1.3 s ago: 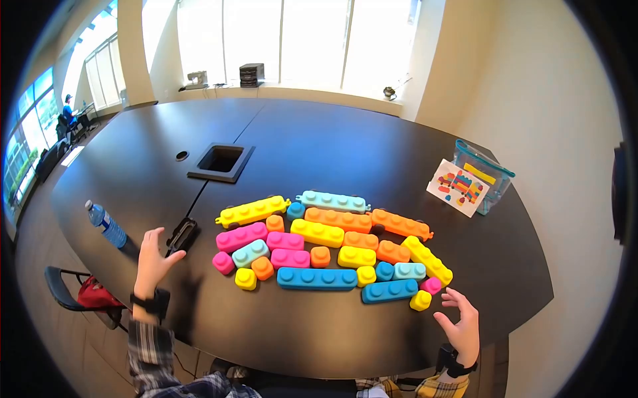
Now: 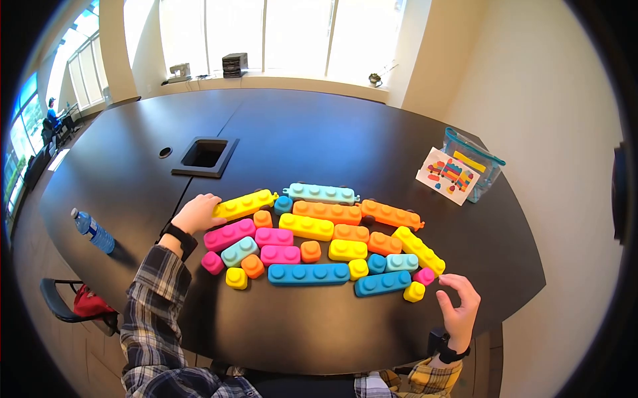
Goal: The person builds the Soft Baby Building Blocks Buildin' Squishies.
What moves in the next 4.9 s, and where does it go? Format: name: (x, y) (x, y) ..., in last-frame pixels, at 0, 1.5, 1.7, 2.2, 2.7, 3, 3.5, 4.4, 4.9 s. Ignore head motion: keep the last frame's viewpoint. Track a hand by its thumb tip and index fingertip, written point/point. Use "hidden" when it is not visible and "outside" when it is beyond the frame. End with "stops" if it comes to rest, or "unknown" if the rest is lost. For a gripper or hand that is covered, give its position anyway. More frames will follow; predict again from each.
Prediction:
yellow wheeled wagon base: (242, 205) (336, 313) (327, 313) stops
pink one-stud block: (212, 263) (212, 263) (212, 263) (212, 263) (212, 263) (212, 263) (212, 263) (212, 262) (228, 272)
left hand: (222, 216)/(220, 197) (308, 324)/(311, 297) (299, 321)/(303, 288) (297, 317)/(305, 297) (297, 315)/(304, 295) (298, 316)/(303, 296) (297, 318)/(303, 297) (213, 269)/(204, 248) (227, 284)/(226, 259)
right hand: (435, 290)/(443, 278) (367, 321)/(365, 302) stops

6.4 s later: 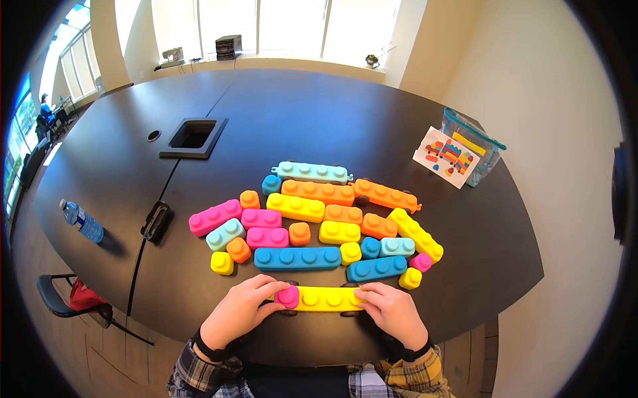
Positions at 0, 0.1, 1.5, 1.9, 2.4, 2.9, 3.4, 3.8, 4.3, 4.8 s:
pink three-stud block: (215, 217) (215, 217) (221, 217) (310, 278) (339, 294) (332, 298) stops
left hand: (284, 306)/(288, 285) (284, 306)/(287, 285) (206, 236)/(200, 210) (282, 294)/(278, 264) (285, 307)/(286, 280) stops
right hand: (360, 303)/(358, 292) (360, 302)/(358, 292) (357, 302)/(354, 279) (338, 300)/(340, 264) (359, 308)/(358, 280) (347, 307)/(345, 280) (342, 307)/(339, 283) (357, 301)/(358, 281) stops

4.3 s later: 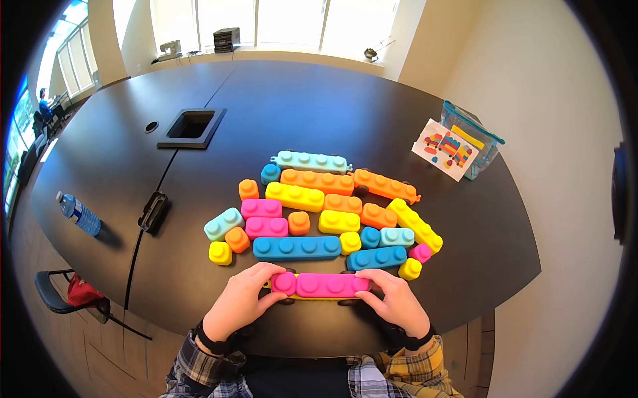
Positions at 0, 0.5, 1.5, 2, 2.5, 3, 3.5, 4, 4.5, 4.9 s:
yellow wheeled wagon base: (316, 298) (317, 299) (319, 298) (318, 299) (309, 298) (302, 298) (298, 298) (297, 297) (305, 299) (316, 299)
yellow one-stud block: (350, 243) (350, 243) (350, 243) (352, 239) (311, 282) stops
right hand: (358, 291)/(359, 272) (359, 291)/(360, 271) (364, 242)/(356, 231) (361, 242)/(356, 233) (312, 288)/(330, 273) (305, 289)/(326, 275) (307, 295)/(302, 267) (306, 294)/(303, 266) (310, 300)/(307, 254) (354, 296)/(357, 269)

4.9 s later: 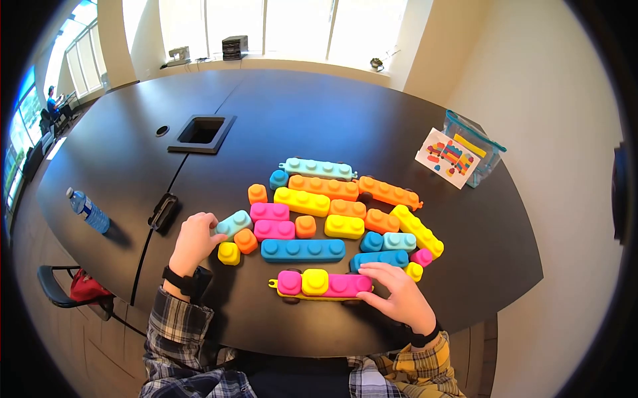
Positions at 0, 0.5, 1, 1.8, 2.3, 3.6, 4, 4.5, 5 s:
yellow wheeled wagon base: (319, 298) (319, 298) (319, 298) (321, 293) (319, 290) (313, 290) (314, 290) (332, 292) (331, 291)
pink one-stud block: (289, 283) (289, 283) (289, 283) (288, 279) (287, 277) (280, 272) (280, 272) (276, 268) (272, 264)
pink three-stud block: (339, 286) (339, 286) (339, 286) (331, 289) (327, 287) (321, 288) (319, 287) hidden hidden
yellow one-stud block: (315, 282) (315, 282) (315, 282) (308, 275) (305, 272) (304, 273) (304, 272) (306, 278) (308, 280)
light blue two-stud block: (232, 225) (221, 212) (334, 257) (347, 274) (342, 273) (342, 276) (342, 276) (348, 277) (347, 277)
orange one-stud block: (245, 241) (245, 241) (245, 241) (245, 241) (245, 241) (247, 240) (247, 228) (330, 269) (330, 270)
left hand: (221, 236)/(214, 224) (212, 218)/(205, 208) (315, 270)/(315, 245) (293, 285)/(305, 259) (290, 282)/(303, 255) (251, 241)/(247, 214) (250, 239)/(249, 215) (325, 285)/(337, 252) (324, 289)/(337, 253)
right hand: (357, 295)/(360, 269) (376, 279)/(380, 257) (341, 276)/(342, 237) (353, 285)/(346, 258) (348, 286)/(338, 263) (348, 285)/(351, 259) stops

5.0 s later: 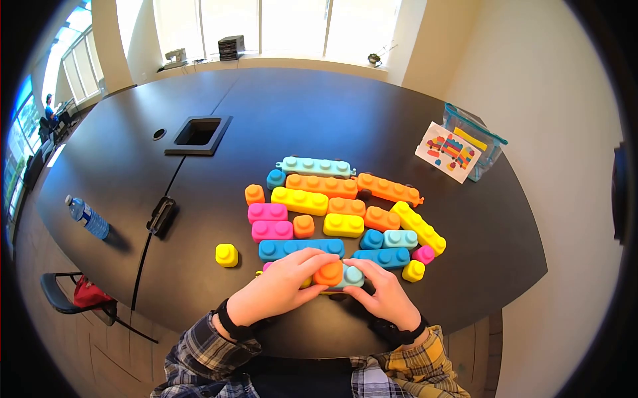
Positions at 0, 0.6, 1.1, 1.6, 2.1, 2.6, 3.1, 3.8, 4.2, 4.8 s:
yellow wheeled wagon base: (330, 293) (308, 292) (307, 291) (328, 294) (319, 292) (318, 293) (312, 294) (260, 224) (236, 204) (242, 200)
pink one-stud block: (268, 267) (272, 274) (272, 274) hidden hidden hidden (275, 283) hidden hidden hidden
pink three-stud block: hidden hidden hidden hidden hidden hidden (317, 291) (265, 219) (237, 195) (243, 193)
yellow one-stud block: (306, 282) (298, 273) (297, 274) (303, 272) (298, 276) (299, 275) (295, 277) (219, 220) (211, 193) (221, 191)
light blue two-stud block: (346, 278) (344, 279) (343, 278) (339, 287) (334, 288) (333, 288) (333, 288) (271, 212) (240, 186) (249, 182)
orange one-stud block: (328, 272) (326, 273) (326, 272) (323, 272) (326, 272) (326, 271) (323, 272) (241, 199) (226, 173) (236, 171)
orange one-stud block: (254, 195) (254, 194) (276, 188) (340, 257) (355, 270) (354, 272) (352, 271) (273, 183) (244, 162) (253, 160)
left hand: (323, 290)/(335, 254) (247, 204)/(258, 185) (270, 204)/(279, 172) (331, 278)/(339, 236) (297, 286)/(307, 263) (297, 287)/(307, 262) (284, 293)/(290, 265) (233, 237)/(222, 201) (218, 213)/(207, 190) (228, 211)/(216, 186)
right hand: (344, 288)/(346, 260) (343, 287)/(346, 260) (345, 289)/(347, 256) (348, 275)/(345, 235) (356, 286)/(354, 259) (353, 288)/(353, 260) (346, 295)/(347, 264) (364, 270)/(375, 222) (352, 276)/(350, 248) (347, 271)/(345, 249)

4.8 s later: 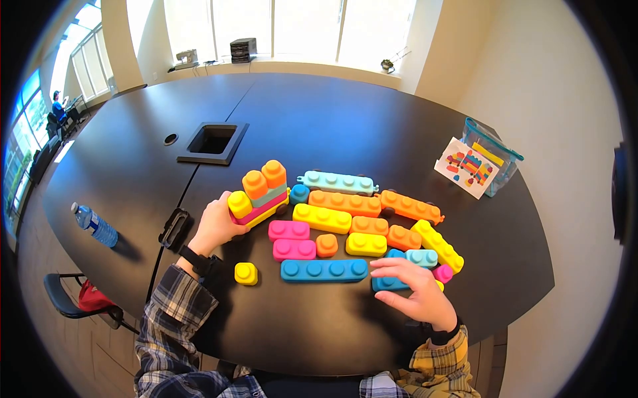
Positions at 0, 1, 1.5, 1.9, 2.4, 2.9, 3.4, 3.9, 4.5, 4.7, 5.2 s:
light blue wheeled wagon base: (338, 182) (332, 181) (353, 175) (345, 305) (348, 306) (349, 304) (349, 304) (349, 305) (348, 305) (353, 315) (353, 315)
orange four-stud block: (344, 203) (344, 203) (344, 203) (344, 203) (344, 203) (344, 203) (344, 203) (346, 203) (381, 204) (371, 258) (350, 300)
left hand: (246, 225)/(234, 199) (279, 299)/(274, 284) (278, 293)/(273, 270) (318, 319)/(318, 281) (320, 317)/(320, 288) (324, 317)/(321, 289) (322, 317)/(320, 286) (320, 316)/(319, 289) (322, 312)/(318, 283) (313, 295)/(308, 254) (313, 304)/(314, 287)
right hand: (375, 295)/(374, 274) (348, 192)/(346, 176) (376, 192)/(373, 169) (366, 319)/(362, 288) (369, 314)/(366, 295) (383, 307)/(384, 294) (401, 253)/(403, 236) (375, 201)/(374, 198) (412, 208)/(412, 195) (415, 267)/(419, 251) (388, 304)/(390, 289)

